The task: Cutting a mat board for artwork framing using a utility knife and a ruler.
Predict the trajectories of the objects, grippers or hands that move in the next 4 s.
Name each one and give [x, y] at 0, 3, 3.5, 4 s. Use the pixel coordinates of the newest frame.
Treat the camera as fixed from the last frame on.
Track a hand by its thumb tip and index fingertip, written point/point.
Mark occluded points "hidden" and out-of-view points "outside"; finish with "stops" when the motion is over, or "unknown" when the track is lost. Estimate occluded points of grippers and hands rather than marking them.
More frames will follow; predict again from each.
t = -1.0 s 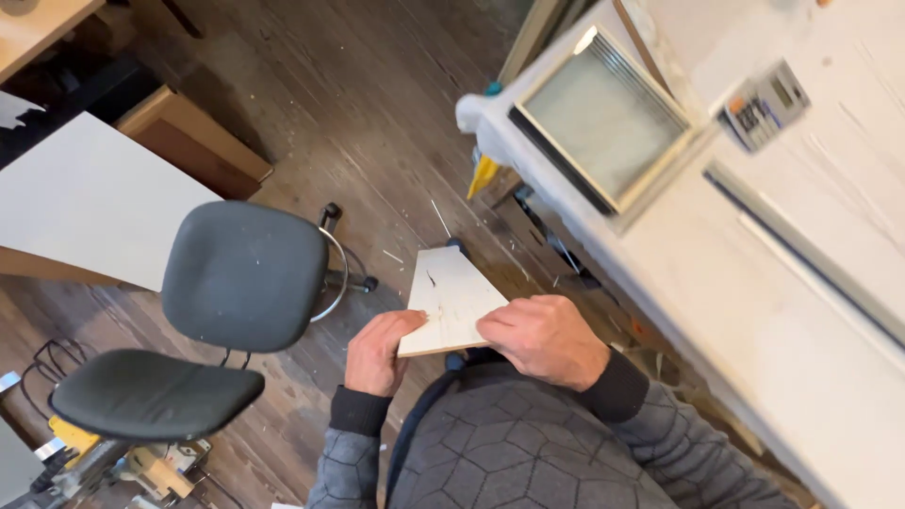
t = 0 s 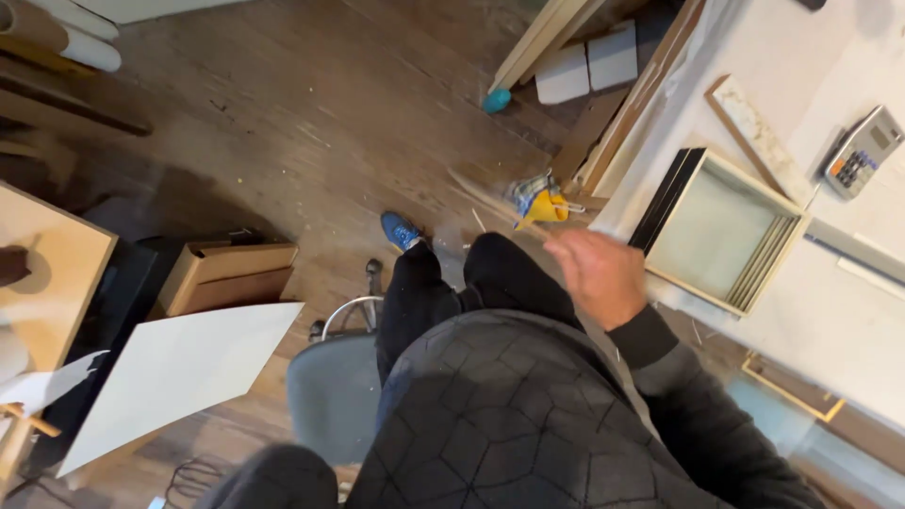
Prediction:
long board with white face and brown back: [498, 202] outside outside outside
right hand: [548, 248]/[557, 242] outside outside outside

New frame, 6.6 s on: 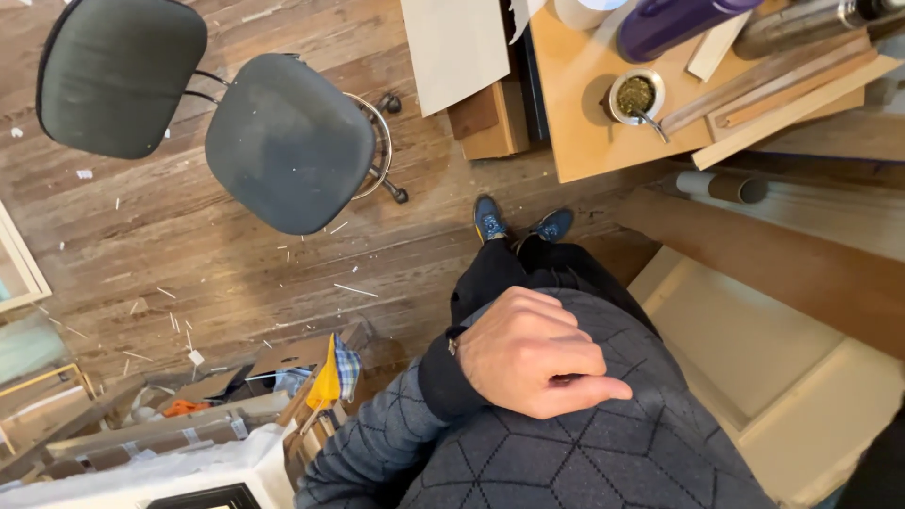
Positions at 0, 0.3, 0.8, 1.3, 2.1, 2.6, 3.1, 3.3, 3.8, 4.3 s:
large white mat board sheet: [455, 49] [455, 49] [455, 49] [444, 43] [333, 34] [345, 22] [370, 41] [359, 39] [346, 31] [334, 24]
stained brown backing board: [474, 113] [474, 113] [474, 113] [474, 113] [474, 113] [474, 113] [474, 113] [474, 113] [462, 63] [465, 73]
left hand: [618, 397]/[571, 382] [536, 337]/[464, 340] [344, 245]/[308, 258] [339, 308]/[329, 296] [349, 285]/[343, 273] [349, 286]/[343, 276] [392, 213]/[385, 200] [404, 165]/[373, 140] [402, 151]/[383, 122] [393, 153]/[378, 128]

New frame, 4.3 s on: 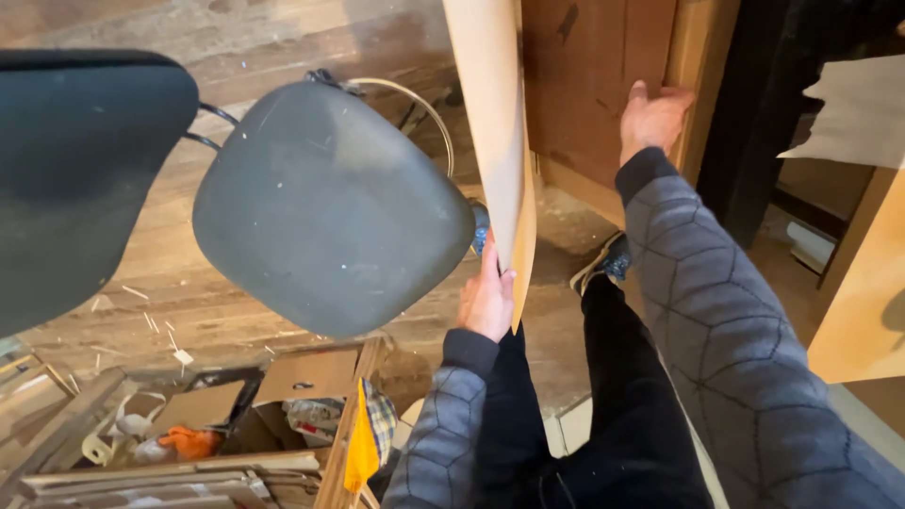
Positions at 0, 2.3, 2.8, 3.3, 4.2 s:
large white mat board sheet: [492, 127] outside stops
stained brown backing board: [591, 82] [493, 452] outside outside outside
left hand: [512, 273]/[488, 226] [446, 501]/[432, 481] outside outside outside
right hand: [640, 84]/[671, 89] [607, 469]/[607, 458] unknown

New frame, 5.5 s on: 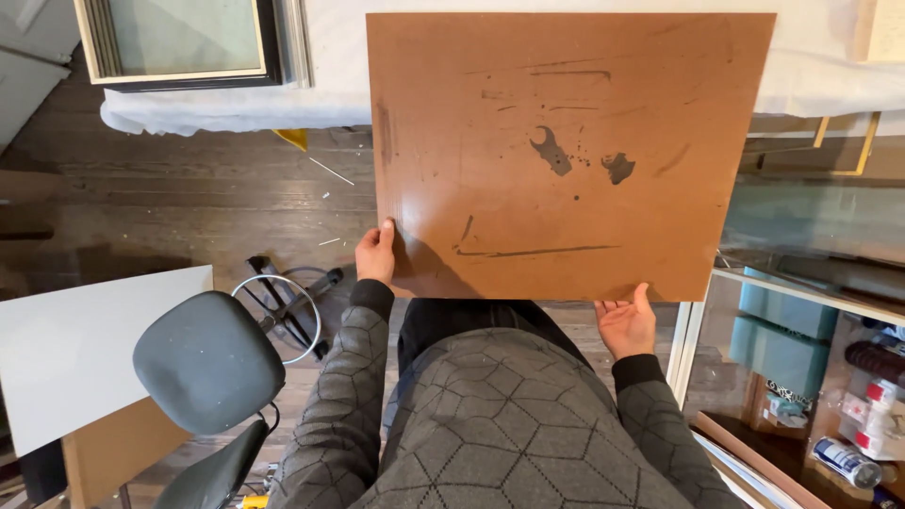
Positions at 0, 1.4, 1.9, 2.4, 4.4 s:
stained brown backing board: [563, 156] [555, 175] [545, 184] [563, 177] [561, 146]
right hand: [648, 284]/[622, 276] [617, 296]/[610, 285] [608, 301]/[602, 288] [617, 298]/[615, 282] [617, 267]/[613, 255]

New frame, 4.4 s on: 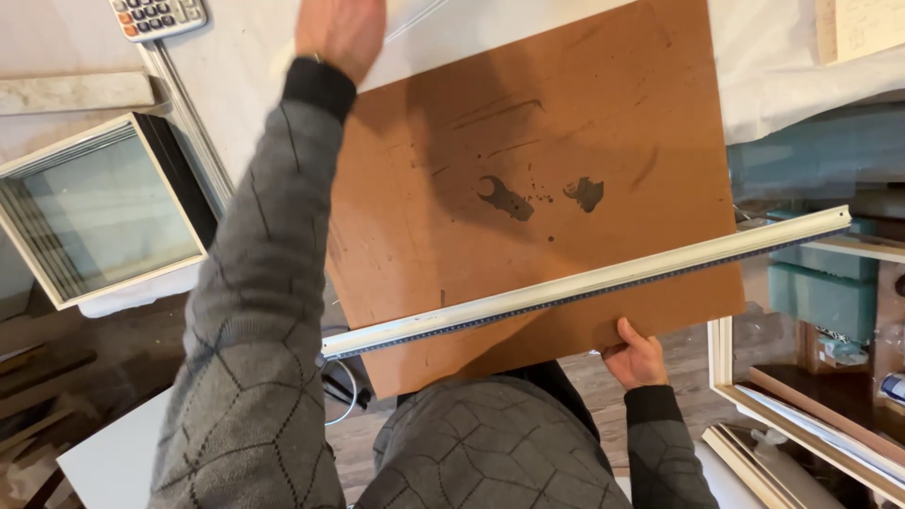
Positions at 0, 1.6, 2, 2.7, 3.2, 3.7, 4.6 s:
stained brown backing board: [534, 201] [524, 201] [521, 201] [449, 186] [482, 128] [465, 90] [460, 108]
long metal ruler: hidden [584, 289] [584, 289] [527, 258] [560, 207] [529, 184] [520, 194]
right hand: [626, 322]/[618, 307] [626, 326]/[621, 306] [625, 325]/[621, 303] [611, 271]/[603, 262] [607, 239]/[598, 230] [575, 223]/[558, 214] outside

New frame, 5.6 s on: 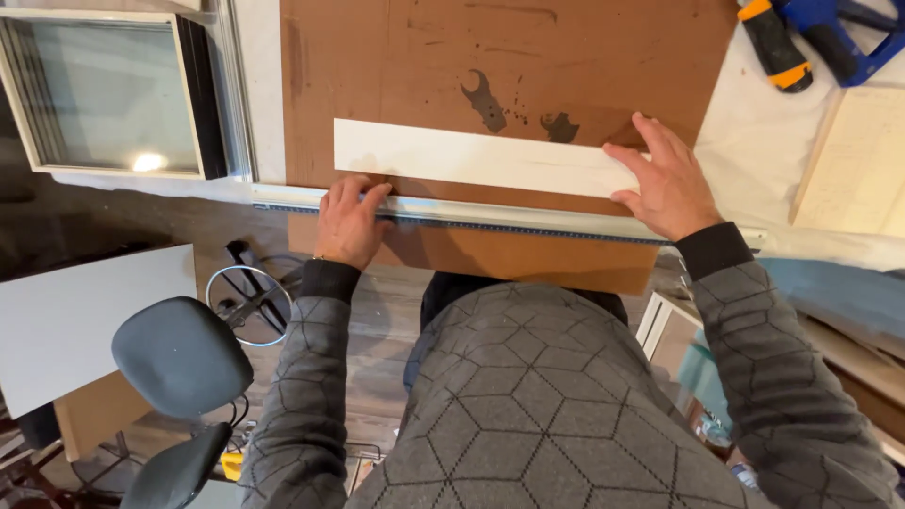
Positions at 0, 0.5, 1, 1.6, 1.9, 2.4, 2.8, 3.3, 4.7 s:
long metal ruler: [502, 219] [507, 214] [504, 214] [506, 190] [524, 184] [521, 200] [525, 189] [521, 183] [509, 181]
white mat board strip: [488, 158] [478, 172] [508, 172] stops
left hand: [384, 227]/[384, 182] [308, 223]/[296, 226] [287, 214]/[288, 176] [291, 170]/[294, 153] [328, 177]/[343, 118] [328, 201]/[329, 147] [327, 184]/[330, 157] [326, 183]/[321, 146] [334, 187]/[319, 152]
right hand: [616, 197]/[609, 146] [606, 201]/[616, 149] [642, 245]/[675, 200] [676, 233]/[693, 213] [651, 220]/[666, 160] [651, 234]/[663, 188] [656, 224]/[668, 191] [672, 218]/[688, 189] [660, 213]/[677, 181]

